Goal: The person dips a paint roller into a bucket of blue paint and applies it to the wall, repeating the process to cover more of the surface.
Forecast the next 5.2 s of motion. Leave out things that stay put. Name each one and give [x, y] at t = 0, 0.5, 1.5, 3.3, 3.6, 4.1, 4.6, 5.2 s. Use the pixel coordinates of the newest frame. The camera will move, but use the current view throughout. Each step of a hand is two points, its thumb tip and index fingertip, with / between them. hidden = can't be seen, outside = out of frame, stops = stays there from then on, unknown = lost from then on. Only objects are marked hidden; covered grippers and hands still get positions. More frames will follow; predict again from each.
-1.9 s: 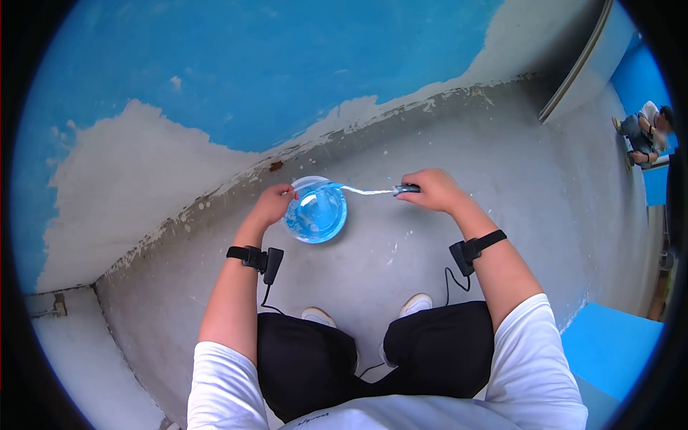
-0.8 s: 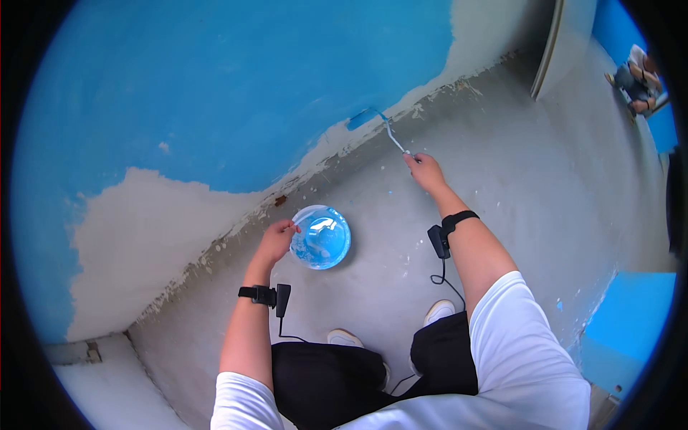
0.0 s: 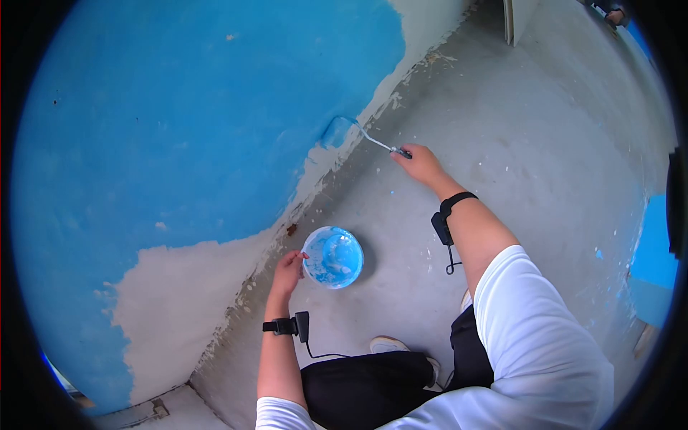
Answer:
small paint roller: [367, 135] [358, 142] [360, 145] [357, 152] [343, 156] [350, 143] [389, 115] [354, 155]
right hand: [394, 155]/[402, 155] [381, 166]/[393, 174] [386, 166]/[397, 173] [377, 177]/[386, 183] [375, 177]/[386, 181] [382, 161]/[394, 159] [404, 141]/[412, 156] [365, 173]/[373, 194]

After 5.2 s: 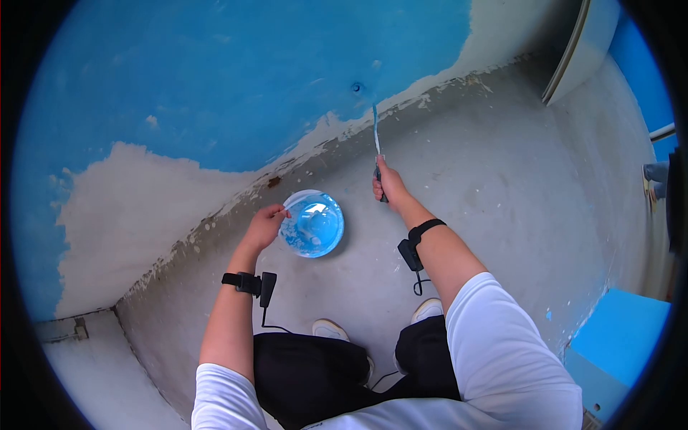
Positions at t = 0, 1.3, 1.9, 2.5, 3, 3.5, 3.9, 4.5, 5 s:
small white bucket of blue paint: [312, 224] [260, 247] stops
small paint roller: [376, 133] [375, 133] [368, 131] [334, 143] [353, 138] [366, 136] [357, 138] [382, 128] [379, 130]
left hand: [284, 212]/[288, 219] [242, 248]/[245, 254] [243, 239]/[247, 246] stops
right hand: [380, 155]/[378, 177] [397, 159]/[406, 161] [400, 149]/[409, 149] [369, 156]/[378, 153] [384, 155]/[393, 154] [391, 151]/[399, 149] [388, 154]/[396, 151] [409, 150]/[418, 149] [406, 152]/[415, 151]

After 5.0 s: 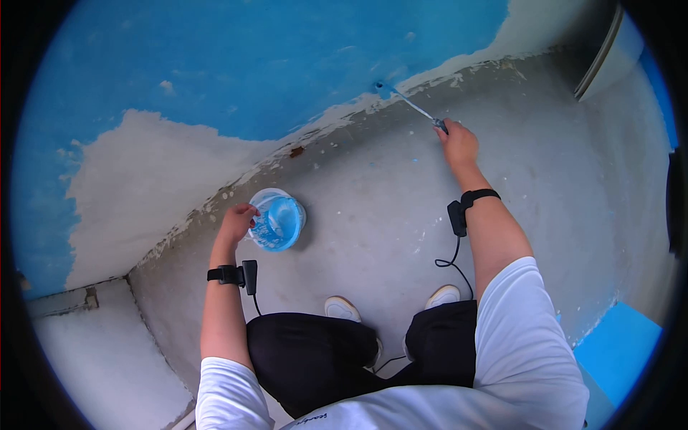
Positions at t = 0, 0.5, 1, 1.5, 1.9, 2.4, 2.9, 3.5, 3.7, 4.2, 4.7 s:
small paint roller: [410, 103] [387, 111] [396, 110] [378, 115] [394, 112] [397, 110] [347, 123] [356, 120] [366, 117] [342, 126] [365, 119]
right hand: [437, 129]/[447, 130] [418, 129]/[428, 129] [424, 127]/[433, 125] [411, 129]/[420, 127] [422, 129]/[431, 128] [425, 131]/[434, 131] [381, 131]/[389, 128] [392, 131]/[401, 129] [400, 130]/[409, 127] [376, 135]/[386, 131] [399, 134]/[408, 131]

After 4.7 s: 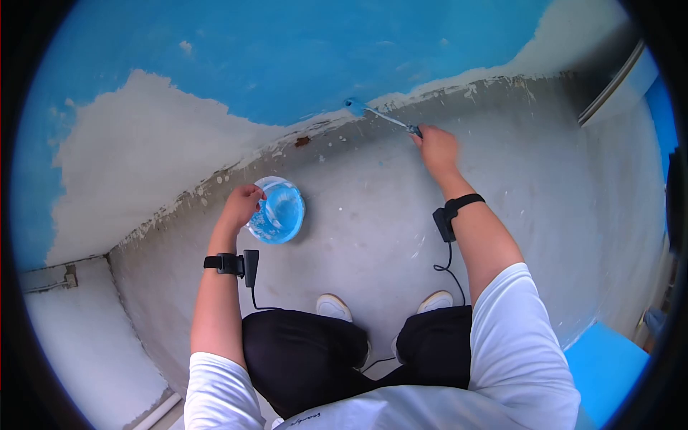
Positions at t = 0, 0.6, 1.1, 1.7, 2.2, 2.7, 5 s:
small paint roller: [383, 116] [379, 121] [387, 121] [327, 128] [357, 123] [351, 125] [382, 119]
right hand: [415, 136]/[425, 135] [407, 138]/[415, 138] [417, 140]/[424, 140] [361, 140]/[365, 137] [387, 138]/[395, 137] [378, 141]/[386, 142] [411, 137]/[418, 135]

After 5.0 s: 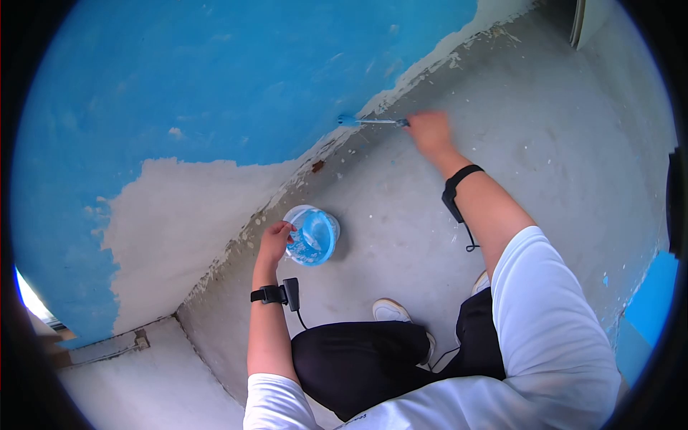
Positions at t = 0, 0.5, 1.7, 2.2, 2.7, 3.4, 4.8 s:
small white bucket of blue paint: hidden [310, 235] [310, 236] [310, 235] [308, 236] [307, 238] [236, 335]
small paint roller: [373, 123] [364, 127] [410, 105] [410, 103] [421, 89] [428, 87] hidden
right hand: [407, 129]/[412, 125] [400, 135]/[409, 130] [423, 119]/[428, 132] [421, 118]/[425, 130] [440, 107]/[444, 121] [447, 107]/[451, 120] unknown

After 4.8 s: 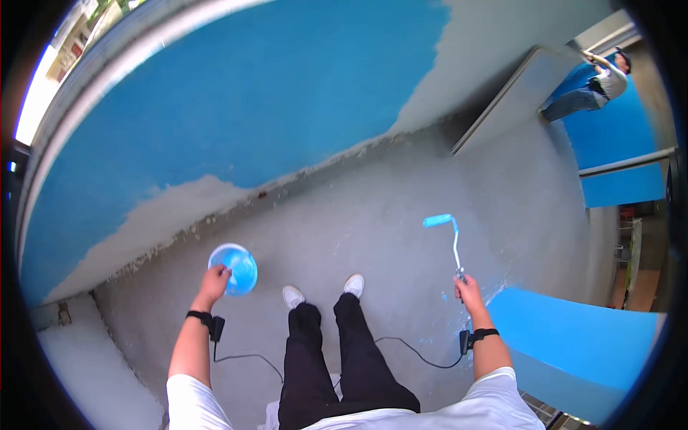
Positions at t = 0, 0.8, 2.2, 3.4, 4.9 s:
small white bucket of blue paint: [233, 270] [378, 302] [540, 356] [545, 368] [531, 380]
small paint roller: [455, 244] [520, 308] [527, 338] [516, 336] [514, 335]
left hand: [229, 270]/[228, 273] [385, 274]/[380, 284] [581, 328]/[555, 340] [598, 334]/[575, 348] [601, 333]/[570, 353]
right hand: [456, 276]/[457, 283] [529, 350]/[528, 346] [539, 362]/[541, 357] [519, 379]/[526, 368] [512, 387]/[519, 379]

